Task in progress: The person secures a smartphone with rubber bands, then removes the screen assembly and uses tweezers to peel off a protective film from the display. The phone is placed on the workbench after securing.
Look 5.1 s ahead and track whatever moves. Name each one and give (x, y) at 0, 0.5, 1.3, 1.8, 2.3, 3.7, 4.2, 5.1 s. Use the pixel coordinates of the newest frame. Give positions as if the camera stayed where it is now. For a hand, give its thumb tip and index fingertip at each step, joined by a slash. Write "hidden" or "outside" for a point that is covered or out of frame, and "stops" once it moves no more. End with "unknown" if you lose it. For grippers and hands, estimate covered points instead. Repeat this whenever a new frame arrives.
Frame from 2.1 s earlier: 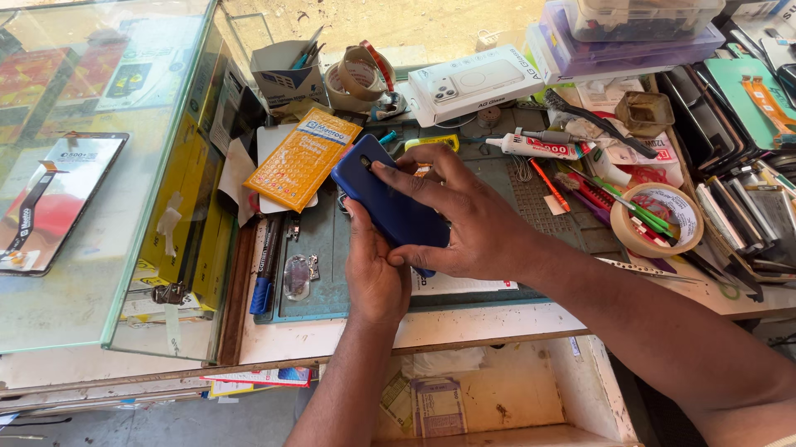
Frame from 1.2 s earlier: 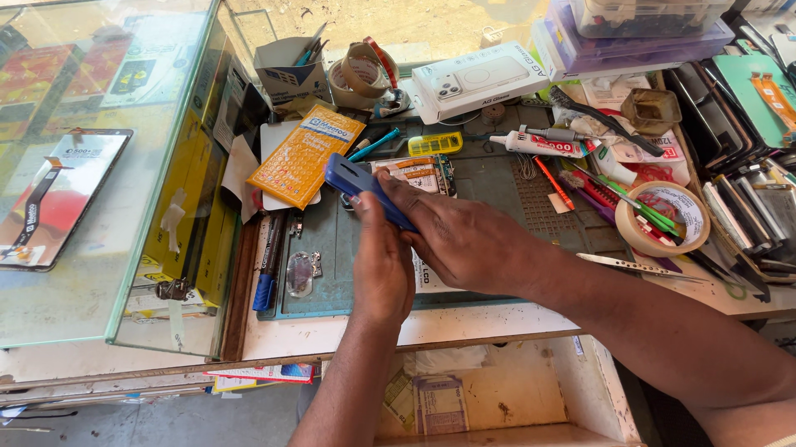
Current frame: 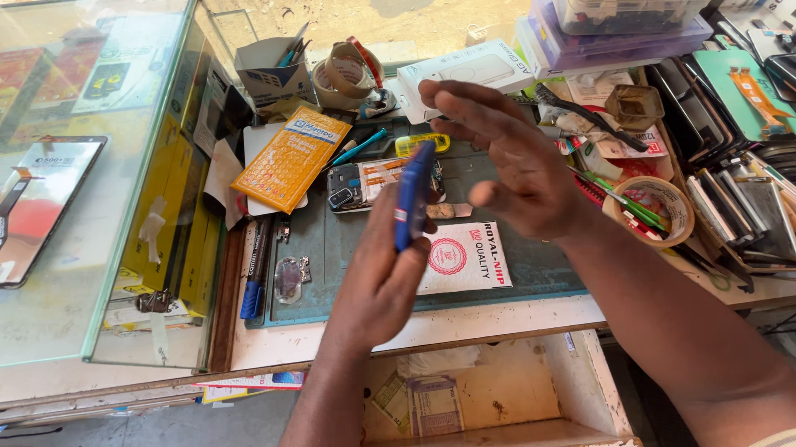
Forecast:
blue smartphone: (414, 195) (446, 230) (393, 227) (383, 218) (358, 207) (335, 227) (338, 250) (376, 222)
left hand: (417, 242)/(427, 191) (446, 260)/(451, 201) (386, 250)/(403, 192) (374, 236)/(390, 181) (373, 214)/(341, 161) (262, 237)/(283, 210) (297, 251)/(304, 185) (266, 226)/(340, 178)
right hand: (467, 209)/(435, 115) (475, 203)/(440, 195) (480, 170)/(431, 143) (417, 209)/(409, 228) (416, 231)/(399, 204) (402, 262)/(383, 217) (402, 336)/(369, 204) (391, 277)/(389, 184)

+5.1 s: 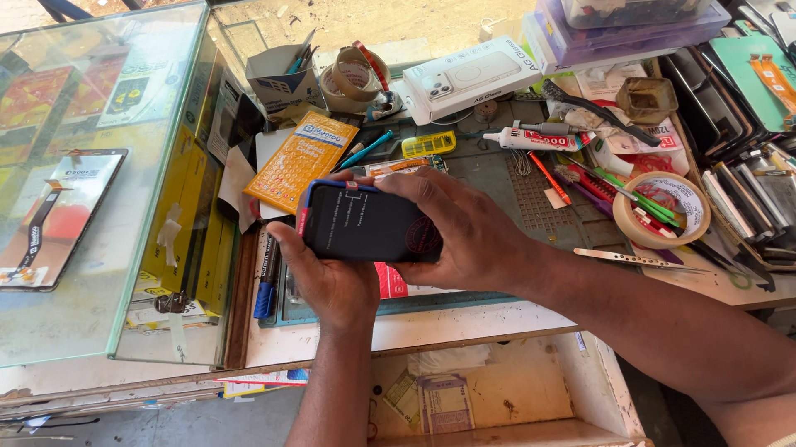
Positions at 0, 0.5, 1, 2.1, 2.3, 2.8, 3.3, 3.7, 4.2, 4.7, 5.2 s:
blue smartphone: (371, 223) (364, 225) (362, 224) (363, 237) (374, 238) (364, 260) (333, 279) (358, 284) (374, 280) (376, 251) (309, 252)
beige masking tape roll: (662, 209) (662, 209) (662, 209) (662, 209) (668, 217) (651, 199) (671, 82) (480, 74) (482, 82) stops
metal tweezers: (636, 260) (636, 260) (636, 260) (636, 260) (636, 260) (636, 260) (636, 260) (636, 260) (621, 277) (537, 223) (530, 213)
white and red screen box: (404, 281) (404, 281) (404, 281) (404, 281) (404, 281) (404, 281) (404, 281) (404, 281) (404, 281) (404, 281) (453, 298)
left hand: (263, 231)/(334, 181) (254, 237)/(330, 175) (254, 237)/(327, 175) (338, 220)/(342, 177) (356, 219)/(363, 181) (343, 238)/(350, 189) (286, 257)/(301, 202) (328, 259)/(336, 216) (362, 258)/(365, 207) (368, 219)/(372, 183) (288, 226)/(277, 189)
right hand: (388, 276)/(380, 186) (389, 279)/(377, 185) (392, 274)/(381, 185) (462, 163)/(464, 117) (582, 128)/(592, 112) (679, 220)/(683, 205) (676, 91)/(693, 61) (508, 83)/(505, 72) (632, 261)/(636, 242) (535, 215)/(543, 200) (481, 297)/(465, 247)

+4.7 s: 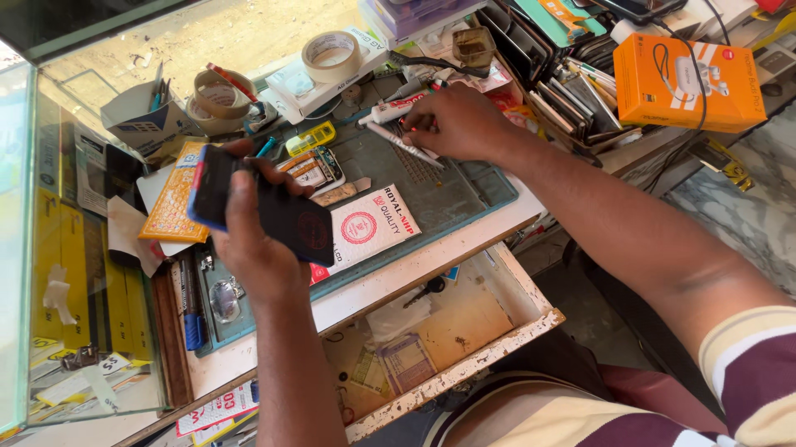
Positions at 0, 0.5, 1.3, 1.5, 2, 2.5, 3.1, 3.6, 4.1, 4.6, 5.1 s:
blue smartphone: (264, 209) (202, 233) (275, 206) (277, 201) (290, 209) (287, 220) (305, 211) (306, 214) (312, 217) (311, 195) (297, 191)
white and red screen box: (357, 231) (355, 228) (335, 206) stops
pink rubber band: hidden hidden hidden (497, 99) (480, 67) (324, 145) (319, 157) (315, 144) (320, 140) (304, 130) (305, 214)
left hand: (241, 177)/(239, 148) (167, 210)/(147, 183) (302, 194)/(283, 168) (308, 193)/(287, 163) (299, 200)/(287, 156) (287, 218)/(291, 177) (300, 196)/(322, 171) (302, 199)/(326, 169) (311, 199)/(337, 183) (332, 196)/(307, 165) (328, 196)/(289, 166)
right hand: (415, 149)/(419, 134) (394, 236)/(368, 198) (506, 101)/(503, 87) (509, 104)/(518, 98) (476, 78)/(489, 61) (332, 132)/(335, 132) (316, 146)/(317, 147) (323, 106)/(327, 122) (320, 117)/(301, 110) (324, 156)/(281, 69) (370, 223)/(342, 206)

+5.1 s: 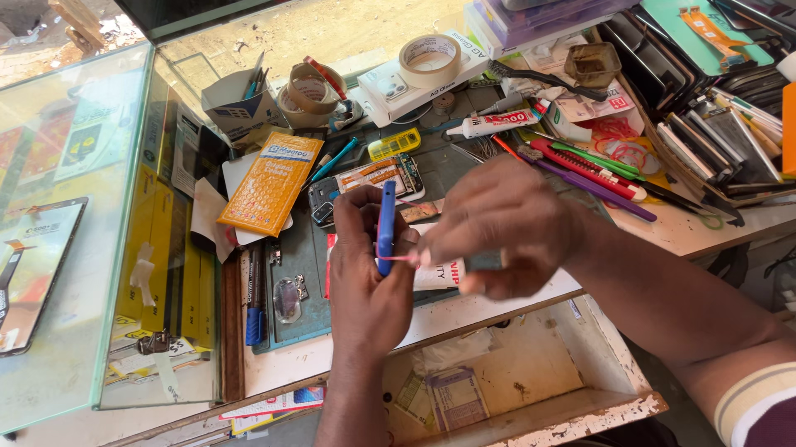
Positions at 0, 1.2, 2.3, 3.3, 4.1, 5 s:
blue smartphone: (387, 228) (438, 253) (396, 272) (430, 292) (414, 224) (420, 224)
pink rubber band: (396, 258) (438, 245) (435, 269) (453, 170) (409, 231) (411, 235)
left hand: (419, 238)/(382, 201) (442, 273)/(414, 217) (416, 281)/(410, 216) (462, 294)/(431, 227) (440, 236)/(382, 204) (455, 245)/(382, 216)
right hand: (472, 286)/(439, 259) (545, 297)/(401, 212) (538, 237)/(537, 225) (643, 86)/(425, 129) (461, 294)/(431, 286) (447, 307)/(430, 295)

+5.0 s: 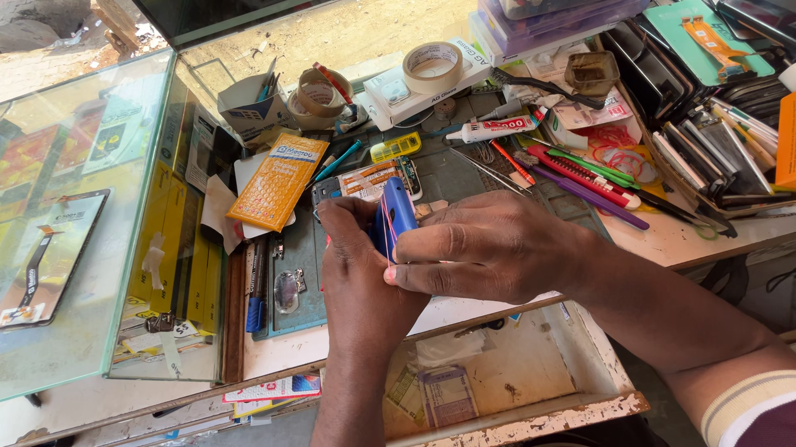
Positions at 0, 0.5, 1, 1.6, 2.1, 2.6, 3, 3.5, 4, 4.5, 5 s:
blue smartphone: (397, 220) (375, 224) (393, 266) (390, 270) (399, 280) (393, 277) (394, 272) (390, 266) stops
pink rubber band: (388, 230) (375, 249) (379, 240) (371, 240) (385, 244) (380, 238) (380, 237) (375, 224) (375, 236) (375, 226) (373, 224)
left hand: (435, 242)/(365, 211) (408, 234)/(362, 203) (412, 267)/(409, 211) (367, 264)/(403, 202) (294, 236)/(410, 171) (296, 228)/(414, 195) (322, 238)/(407, 176) (313, 221)/(383, 157) (330, 254)/(392, 165) (328, 241)/(380, 166) (318, 231)/(380, 164)
right hand: (415, 298)/(395, 284) (421, 256)/(415, 226) (431, 215)/(464, 192) (432, 228)/(429, 214) (427, 212)/(402, 196) (419, 206)/(396, 189) (419, 202)/(391, 187) (417, 195)/(391, 178) (418, 211)/(393, 188) (419, 205)/(397, 181) (416, 202)/(395, 179)

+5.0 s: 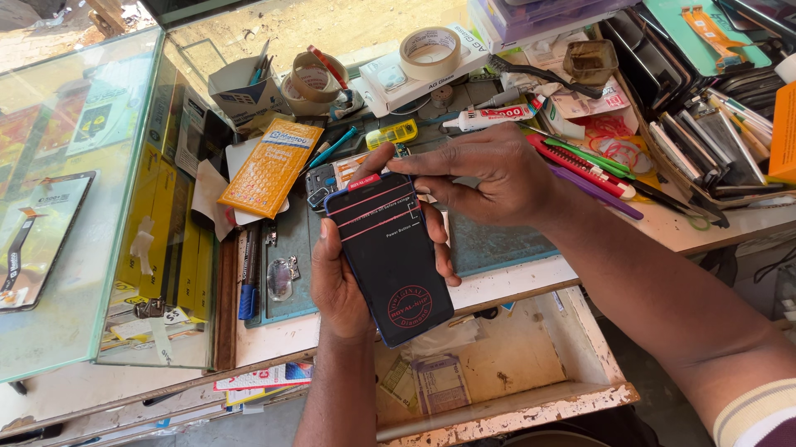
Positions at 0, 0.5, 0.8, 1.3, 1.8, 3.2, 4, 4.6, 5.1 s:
blue smartphone: (389, 258) (384, 260) (373, 255) (333, 224) (369, 195) (398, 201) (365, 220) (396, 219) (397, 221)
pink rubber band: (374, 212) (367, 215) (352, 212) (299, 211) (333, 196) (393, 264) (412, 264) (426, 264) (426, 268)
pink rubber band: hidden hidden hidden hidden hidden hidden hidden (621, 136) (572, 109)
left hand: (318, 219)/(382, 150) (309, 230)/(381, 146) (289, 232)/(367, 148) (243, 258)/(300, 158) (284, 253)/(311, 197) (361, 205)/(392, 170) (374, 202)/(403, 216) (403, 210)/(413, 175) (405, 216)/(415, 171)
right hand: (418, 190)/(398, 166) (419, 192)/(391, 164) (415, 184)/(385, 139) (402, 300)/(357, 160) (408, 233)/(365, 157) (430, 177)/(394, 144) (520, 88)/(523, 57) (642, 141)/(629, 130) (567, 115)/(576, 101)

